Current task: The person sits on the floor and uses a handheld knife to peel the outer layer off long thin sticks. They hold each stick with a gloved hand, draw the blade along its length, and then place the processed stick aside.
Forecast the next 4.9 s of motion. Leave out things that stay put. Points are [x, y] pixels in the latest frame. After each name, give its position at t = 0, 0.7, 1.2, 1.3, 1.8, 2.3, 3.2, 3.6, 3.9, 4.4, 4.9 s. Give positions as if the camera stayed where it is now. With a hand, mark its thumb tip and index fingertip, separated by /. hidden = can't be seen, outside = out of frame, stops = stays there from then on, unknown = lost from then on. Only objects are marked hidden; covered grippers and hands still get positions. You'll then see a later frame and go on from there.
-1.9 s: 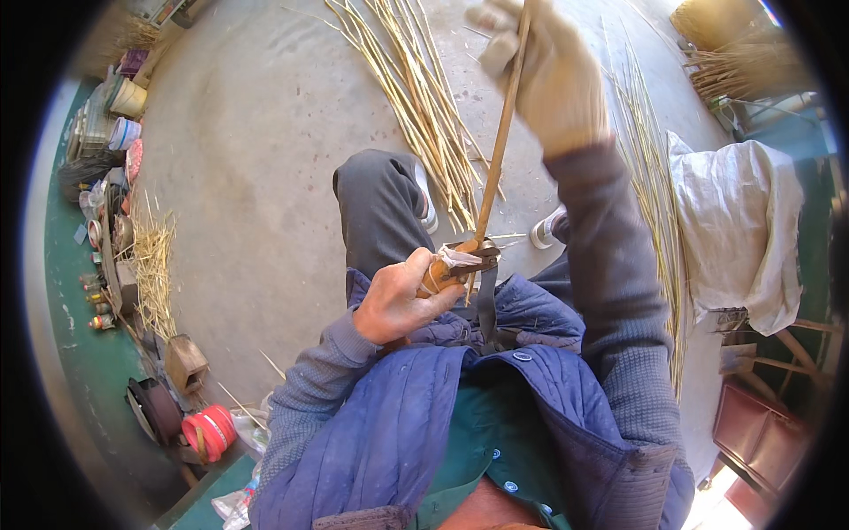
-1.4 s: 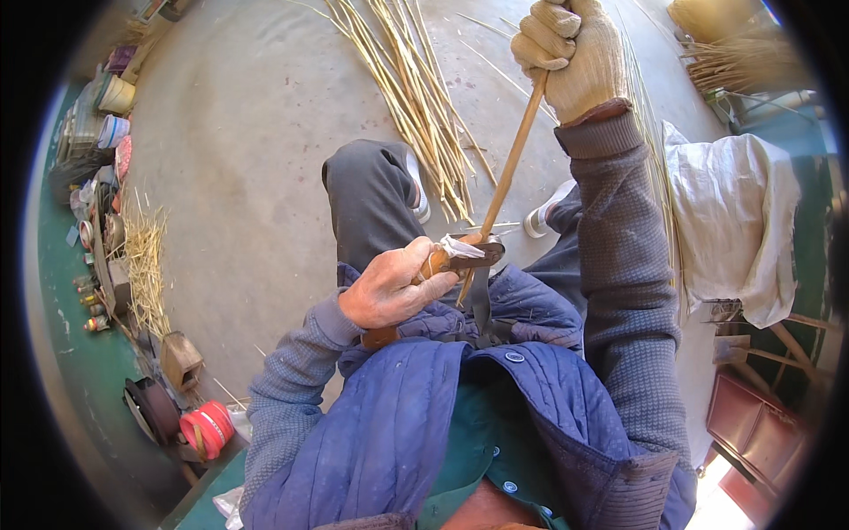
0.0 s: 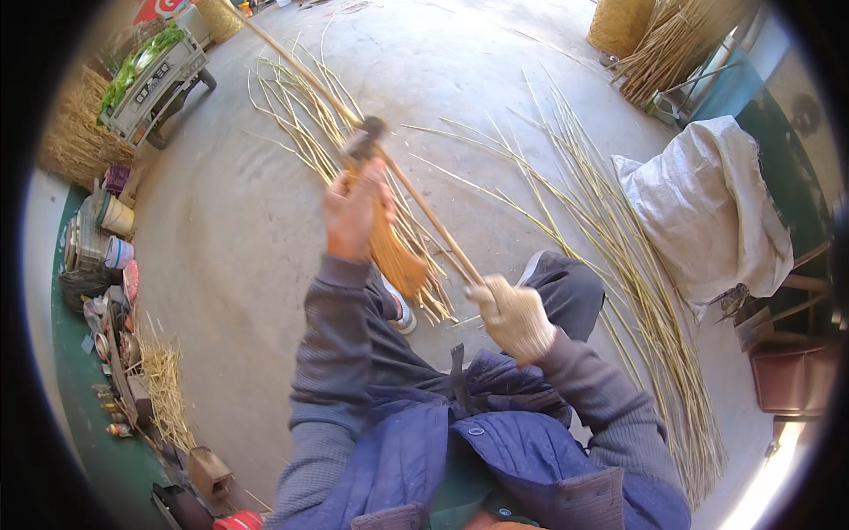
wooden-handled peeling knife: [375, 219] [437, 253] [383, 207] [398, 217] [422, 255] [442, 261] [459, 271] [375, 198] [427, 234] [356, 210] [404, 256]
long thin stick: [391, 166] [416, 155] [431, 203] [441, 207] [446, 213] [461, 212] [480, 227] [451, 218] [475, 220] [471, 283] [469, 265]
left hand: [380, 162]/[382, 171] [444, 200]/[445, 208] [389, 158]/[392, 165] [403, 165]/[405, 171] [433, 206]/[427, 213] [455, 208]/[452, 215] [470, 217]/[466, 227] [390, 144]/[389, 151] [445, 178]/[440, 182] [368, 155]/[365, 167] [417, 199]/[415, 210]
right hand: [480, 305]/[474, 291] [515, 294]/[510, 295] [581, 388]/[578, 384] [579, 378]/[577, 375] [528, 341]/[526, 334] [538, 315]/[535, 313] [524, 306]/[523, 305] [567, 381]/[567, 379] [541, 331]/[538, 321] [544, 370]/[546, 367] [501, 334]/[506, 328]

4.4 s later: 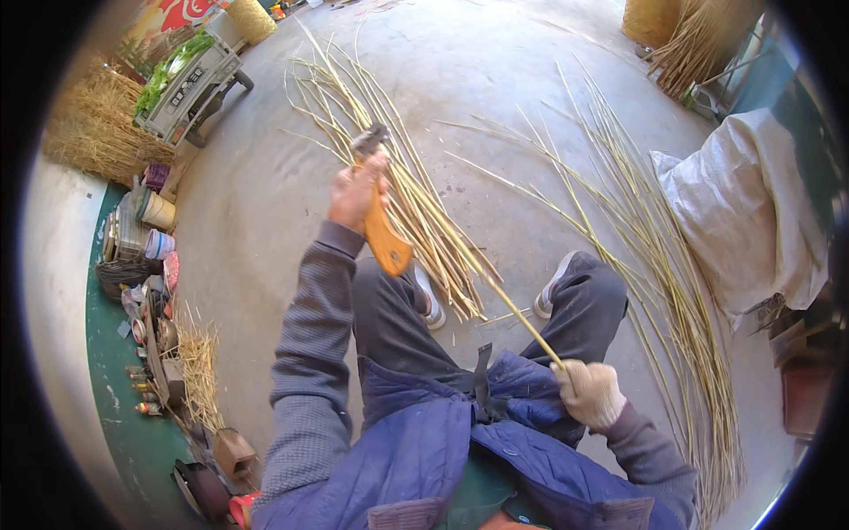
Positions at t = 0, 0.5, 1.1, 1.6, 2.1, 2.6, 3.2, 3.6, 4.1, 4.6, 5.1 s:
wooden-handled peeling knife: [375, 209] [421, 254] [235, 207] [316, 233] [383, 220] [410, 244] [420, 248] [419, 256] [405, 251] [414, 251] [404, 237]
long thin stick: [491, 282] [484, 265] [461, 303] [644, 268] [596, 206] [622, 158] hidden hidden hidden hidden hidden
long thin stick: hidden hidden hidden hidden hidden hidden hidden hidden [431, 176] [426, 183] [367, 144]
left hand: [385, 156]/[384, 167] [433, 198]/[433, 209] [227, 174]/[228, 181] [325, 189]/[325, 196] [403, 190]/[406, 193] [430, 204]/[428, 213] [440, 240]/[436, 237] [430, 259]/[415, 254] [421, 251]/[406, 251] [429, 253]/[412, 250] [424, 225]/[414, 227]
right hand: [559, 376]/[562, 372] [512, 336]/[520, 330] [600, 429]/[598, 424] [648, 304]/[651, 300] [604, 230]/[605, 224] [618, 159]/[614, 153] [441, 213]/[438, 212] [437, 230]/[429, 232] [485, 263]/[494, 263] [475, 256]/[480, 259] [464, 222]/[472, 238]

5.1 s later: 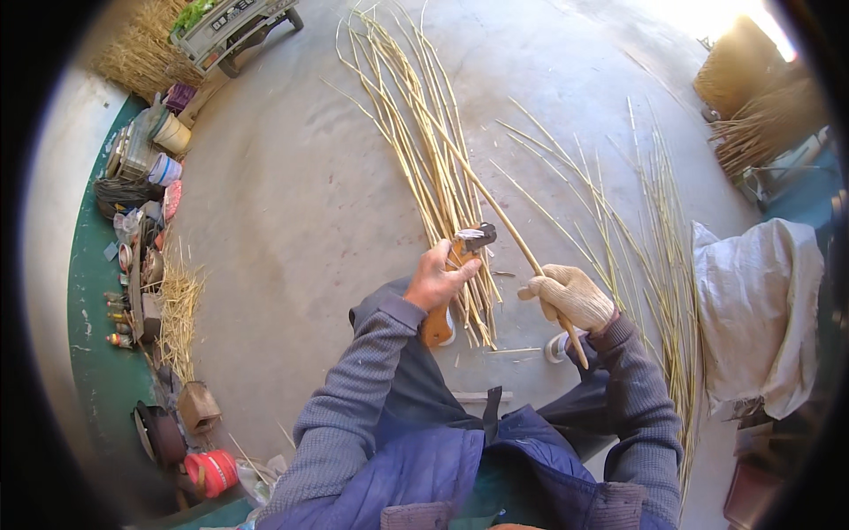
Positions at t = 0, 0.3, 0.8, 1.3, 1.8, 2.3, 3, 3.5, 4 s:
wooden-handled peeling knife: [451, 268] [443, 317] [464, 414] [461, 402] [466, 416] [463, 418] [464, 385] [487, 275] [459, 230]
long thin stick: [478, 183] [512, 270] [527, 231] [545, 247] [560, 301] [580, 302] [595, 267] [584, 175] [505, 232]
left hand: [479, 262]/[464, 257] [469, 317]/[459, 304] [479, 435]/[474, 409] [480, 422]/[466, 397] [481, 433]/[467, 410] [469, 437]/[459, 413] [474, 399]/[455, 378] [526, 284]/[513, 257] [486, 157]/[477, 164]
right hand: [532, 283]/[530, 297] [539, 332]/[533, 343] [515, 281]/[499, 279] [513, 293]/[504, 294] [520, 327]/[516, 328] [592, 294]/[560, 271] [700, 182]/[642, 166] [552, 316]/[547, 291] [561, 370]/[561, 362]

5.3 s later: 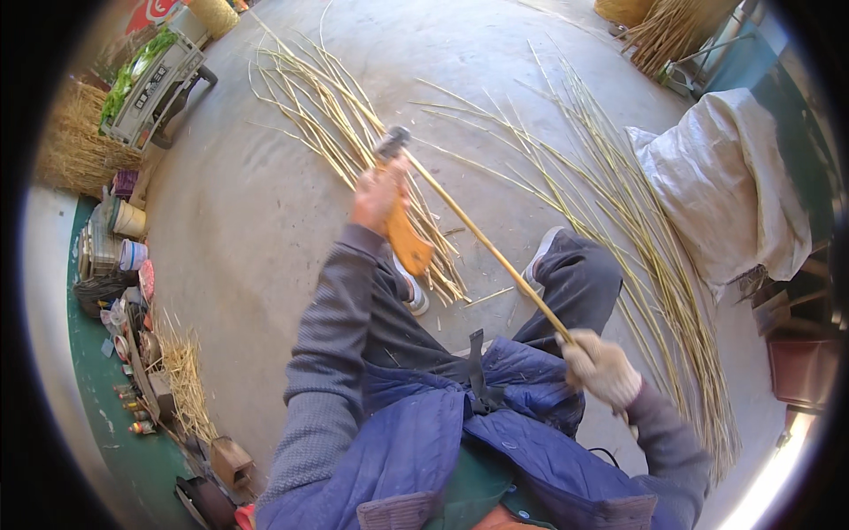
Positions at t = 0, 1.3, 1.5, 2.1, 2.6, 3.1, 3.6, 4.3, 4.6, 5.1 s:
wooden-handled peeling knife: [397, 212] [425, 218] [323, 172] [408, 207] [215, 204] [312, 205] [362, 209] [362, 228] [354, 221] [353, 212]
long thin stick: [444, 196] [467, 195] [441, 230] [465, 194] [545, 234] [611, 230] [581, 202] hidden hidden hidden
left hand: [404, 162]/[405, 166] [435, 159]/[429, 169] [322, 120]/[325, 129] [408, 150]/[408, 155] [199, 176]/[198, 183] [322, 163]/[324, 168] [382, 174]/[384, 174] [366, 185]/[370, 194] [357, 203]/[361, 210] [358, 199]/[359, 215]
right hand: [567, 349]/[564, 346] [534, 303]/[541, 300] [578, 375]/[579, 370] [517, 268]/[522, 256] [639, 364]/[638, 360] [618, 265]/[616, 259] [584, 218]/[579, 215] [520, 198]/[526, 200] [446, 239]/[451, 242] [427, 249]/[427, 249]

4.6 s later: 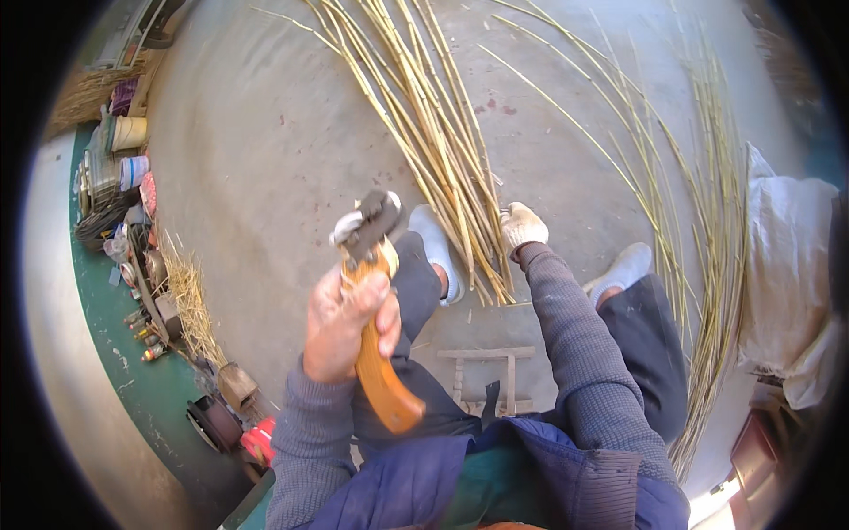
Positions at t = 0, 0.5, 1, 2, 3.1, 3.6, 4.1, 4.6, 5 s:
wooden-handled peeling knife: [370, 311] [368, 300] [370, 319] [389, 263] [418, 472] [441, 470] [441, 467] [424, 465] [436, 466]
long thin stick: hidden [447, 143] [448, 112] [610, 110] [639, 508] outside outside [486, 529] [596, 432]
left hand: [377, 276]/[384, 272] [378, 282]/[381, 285] [383, 276]/[389, 270] [385, 199]/[388, 211] [444, 492]/[456, 448] [460, 489]/[452, 464] [460, 485]/[449, 458] [452, 481]/[442, 459] [450, 477]/[437, 461]
right hand: [505, 214]/[511, 215] [477, 214]/[476, 210] [490, 192]/[481, 199] [700, 472]/[682, 466] [554, 520]/[565, 465] outside/[467, 489] outside/[484, 486] [403, 510]/[432, 482] unknown

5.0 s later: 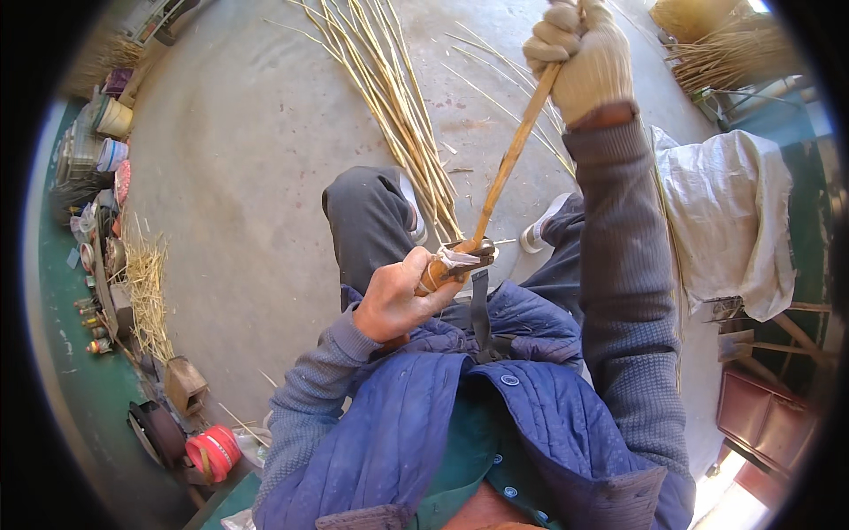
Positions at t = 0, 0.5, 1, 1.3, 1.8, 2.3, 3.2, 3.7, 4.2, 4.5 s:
wooden-handled peeling knife: [438, 272] [444, 208] [448, 188] [364, 113] [453, 164] [409, 132] [441, 161] [361, 123] [475, 185] [332, 124]
long thin stick: [537, 103] [514, 81] [451, 36] [431, 128] [487, 116] [466, 126] [500, 139] [485, 177] [516, 165] [477, 190]
left hand: [452, 287]/[438, 264] [471, 222]/[462, 195] [479, 144]/[468, 148] [376, 59]/[376, 70] [469, 111]/[465, 122] [424, 80]/[422, 90] [452, 106]/[449, 116] [368, 73]/[369, 84] [492, 132]/[486, 141] [332, 76]/[333, 90]
right hand: outside [521, 29]/[476, 56] [486, 171]/[493, 171] [542, 309]/[545, 305] [523, 186]/[512, 203] [580, 295]/[573, 296] [540, 224]/[538, 213] [585, 319]/[575, 330] [536, 218]/[535, 215] [579, 320]/[578, 319]

